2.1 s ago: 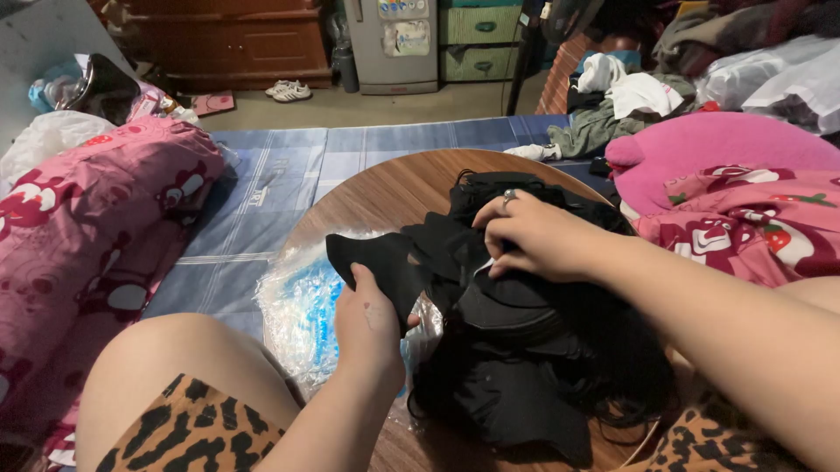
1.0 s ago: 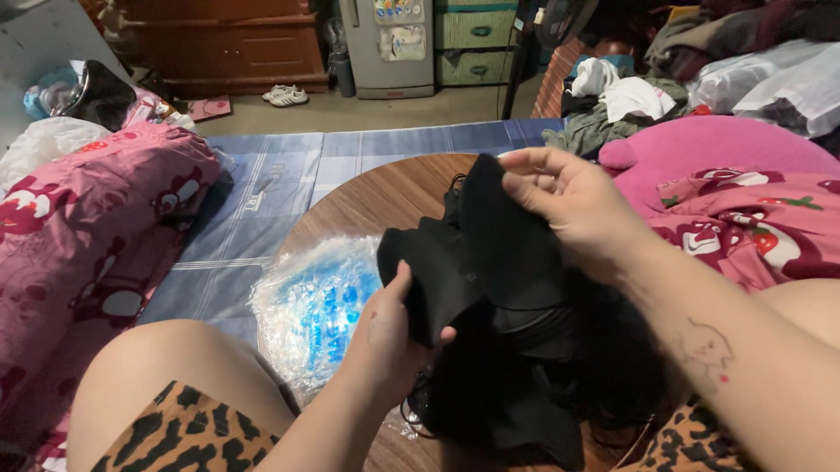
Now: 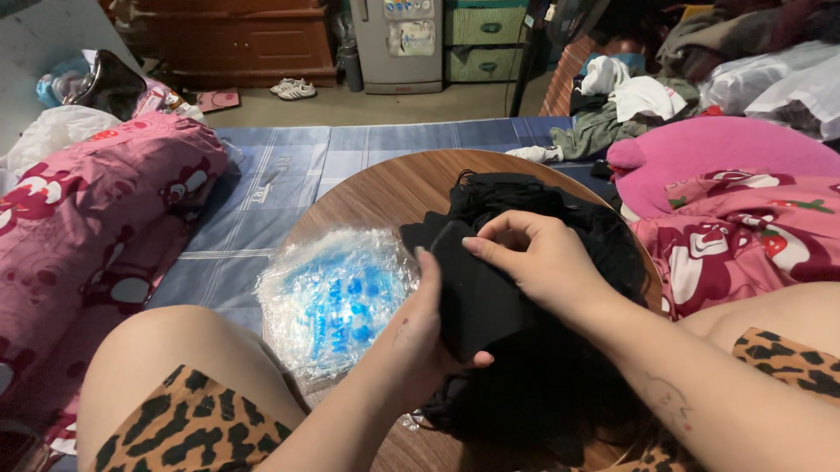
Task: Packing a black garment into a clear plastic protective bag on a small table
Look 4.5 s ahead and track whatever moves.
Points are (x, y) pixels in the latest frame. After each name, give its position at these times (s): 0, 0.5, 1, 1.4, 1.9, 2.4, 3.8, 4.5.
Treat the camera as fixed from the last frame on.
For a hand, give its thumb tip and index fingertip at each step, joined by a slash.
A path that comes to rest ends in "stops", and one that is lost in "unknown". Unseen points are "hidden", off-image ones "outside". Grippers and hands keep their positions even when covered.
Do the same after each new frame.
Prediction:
stack of black fabric masks: (453, 299) (460, 293) (458, 288) (426, 255) (394, 262) (423, 268) (409, 260) (411, 260)
left hand: (420, 247)/(488, 281) (462, 276)/(481, 300) (453, 270)/(478, 291) (405, 250)/(429, 277) (366, 255)/(388, 271) (403, 273)/(428, 284) (392, 251)/(406, 270) (395, 253)/(411, 275)
right hand: (473, 247)/(478, 253) (477, 248)/(481, 251) (479, 257)/(473, 243) (515, 247)/(506, 231) (500, 286)/(491, 246) (513, 292)/(514, 249) (521, 298)/(522, 246) (523, 296)/(532, 251)

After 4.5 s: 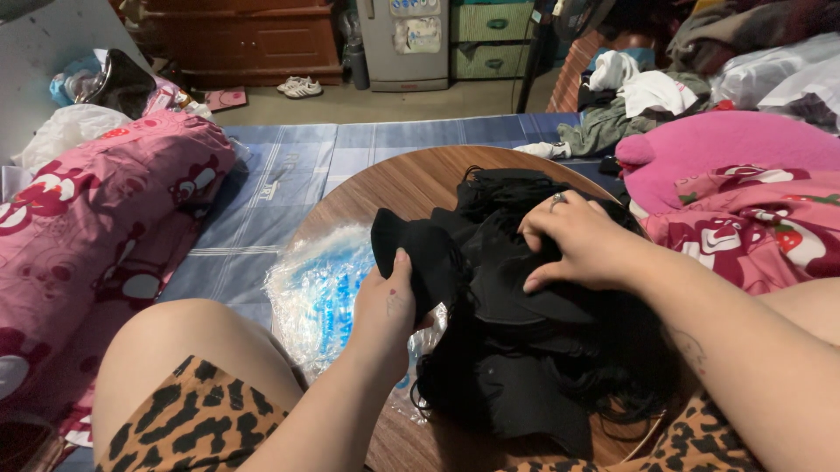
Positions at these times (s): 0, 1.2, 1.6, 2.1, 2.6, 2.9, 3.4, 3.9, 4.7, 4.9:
stack of black fabric masks: (417, 256) (427, 255) (450, 289) (460, 287) (470, 281) (470, 281) (481, 290) (438, 250) (410, 254) (412, 254)
black fabric mask: (514, 283) (494, 255) (480, 276) (481, 277) (480, 277) (477, 277) hidden hidden hidden hidden
left hand: (402, 248)/(417, 271) (436, 241)/(457, 268) (413, 235)/(487, 264) (443, 241)/(490, 278) (465, 265)/(482, 286) (465, 267)/(480, 289) (466, 271)/(487, 303) (404, 238)/(436, 274) (376, 242)/(408, 268) (383, 243)/(413, 270)
right hand: (529, 292)/(539, 248) (494, 218)/(498, 189) (480, 238)/(485, 240) (480, 242)/(487, 243) (485, 239)/(493, 226) (481, 251)/(475, 225) (480, 258)/(465, 233) (513, 245)/(508, 233) (533, 301)/(529, 246) (536, 296)/(540, 246)

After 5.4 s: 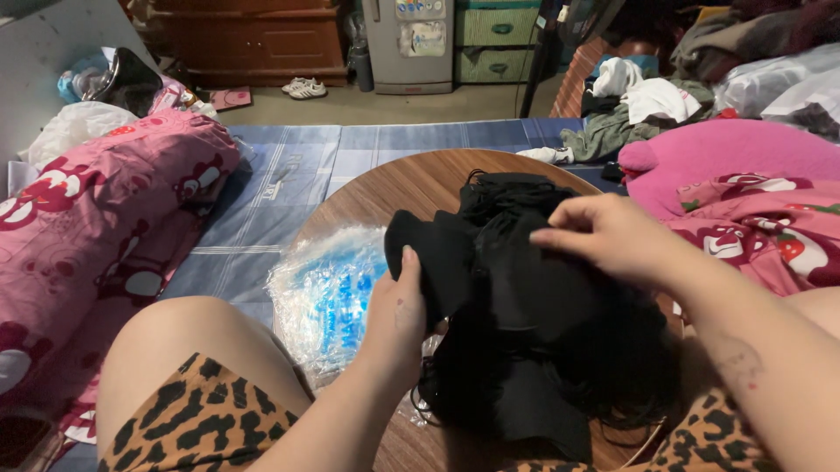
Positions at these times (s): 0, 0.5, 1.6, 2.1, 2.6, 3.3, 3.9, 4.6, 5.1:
stack of black fabric masks: (430, 257) (453, 270) (488, 287) (442, 245) (455, 249) (485, 283) (437, 236) (387, 237) (394, 242)
black fabric mask: (538, 275) (512, 277) (501, 283) hidden hidden hidden hidden hidden hidden
left hand: (406, 242)/(433, 268) (459, 254)/(494, 299) (485, 264)/(509, 288) (421, 228)/(448, 244) (435, 234)/(452, 253) (483, 259)/(491, 301) (408, 227)/(433, 264) (359, 228)/(382, 246) (369, 230)/(391, 248)
right hand: (542, 243)/(551, 245) (508, 227)/(503, 228) (491, 233)/(493, 239) (536, 287)/(515, 236) (507, 230)/(501, 193) (481, 248)/(458, 214) (525, 238)/(516, 224) (481, 328)/(464, 290) (498, 278)/(504, 256)

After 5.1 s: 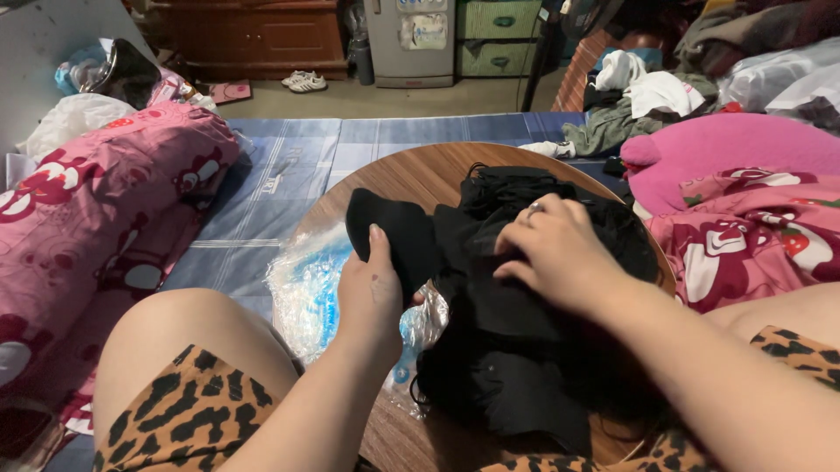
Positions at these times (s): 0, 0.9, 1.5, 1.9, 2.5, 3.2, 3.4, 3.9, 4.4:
stack of black fabric masks: (396, 236) (447, 274) (456, 278) (469, 271) (472, 270) (446, 237) (437, 237) (389, 235) (391, 238)
black fabric mask: (512, 282) (484, 257) (484, 267) (482, 267) (482, 267) hidden hidden hidden hidden
left hand: (371, 224)/(393, 243) (427, 226)/(493, 262) (402, 234)/(478, 247) (455, 238)/(490, 270) (471, 254)/(489, 275) (422, 229)/(442, 261) (410, 221)/(436, 250) (365, 227)/(385, 243) (370, 229)/(386, 247)
right hand: (500, 274)/(507, 252) (496, 228)/(492, 224) (496, 236)/(494, 228) (496, 233)/(494, 230) (490, 239)/(486, 217) (539, 233)/(525, 208) (522, 240)/(514, 219) (490, 313)/(475, 283) (490, 322)/(469, 278)

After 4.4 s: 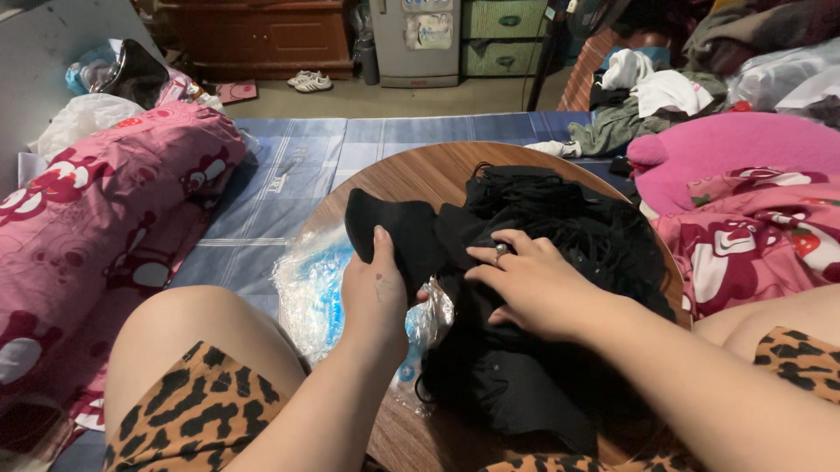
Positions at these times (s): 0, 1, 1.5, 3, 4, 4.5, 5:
stack of black fabric masks: (396, 236) (397, 237) (420, 237) (479, 273) (489, 279) (488, 280) (440, 228)
black fabric mask: hidden (517, 282) (506, 250) (490, 269) hidden hidden hidden
left hand: (375, 226)/(391, 245) (378, 225)/(392, 244) (406, 222)/(420, 245) (482, 255)/(502, 278) (489, 277)/(500, 293) (487, 258)/(492, 290) (413, 213)/(439, 253)
right hand: (495, 320)/(474, 276) (492, 254)/(507, 246) (511, 205)/(505, 203) (492, 237)/(497, 242) (483, 245)/(467, 210) (483, 243)/(464, 204) (522, 230)/(516, 216)

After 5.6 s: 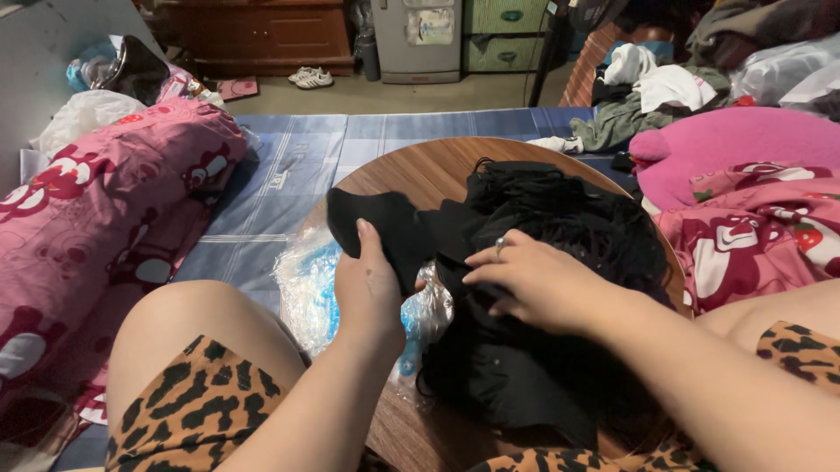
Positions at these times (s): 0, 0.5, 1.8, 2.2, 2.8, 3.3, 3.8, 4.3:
stack of black fabric masks: (383, 232) (390, 235) (394, 246) (423, 244) (457, 271) (472, 277) (477, 268) (470, 249)
black fabric mask: hidden hidden (519, 302) (518, 267) (493, 267) (488, 268) (485, 265) hidden
left hand: (360, 212)/(378, 232) (368, 219)/(384, 237) (369, 230)/(384, 253) (405, 220)/(423, 246) (425, 232)/(497, 252) (431, 226)/(503, 271) (479, 259)/(491, 277) (465, 233)/(474, 276)
right hand: (496, 315)/(474, 282) (502, 329)/(471, 295) (502, 277)/(507, 263) (513, 215)/(506, 213) (496, 232)/(494, 231) (497, 229)/(496, 227) (487, 239)/(484, 215) (493, 264)/(495, 220)

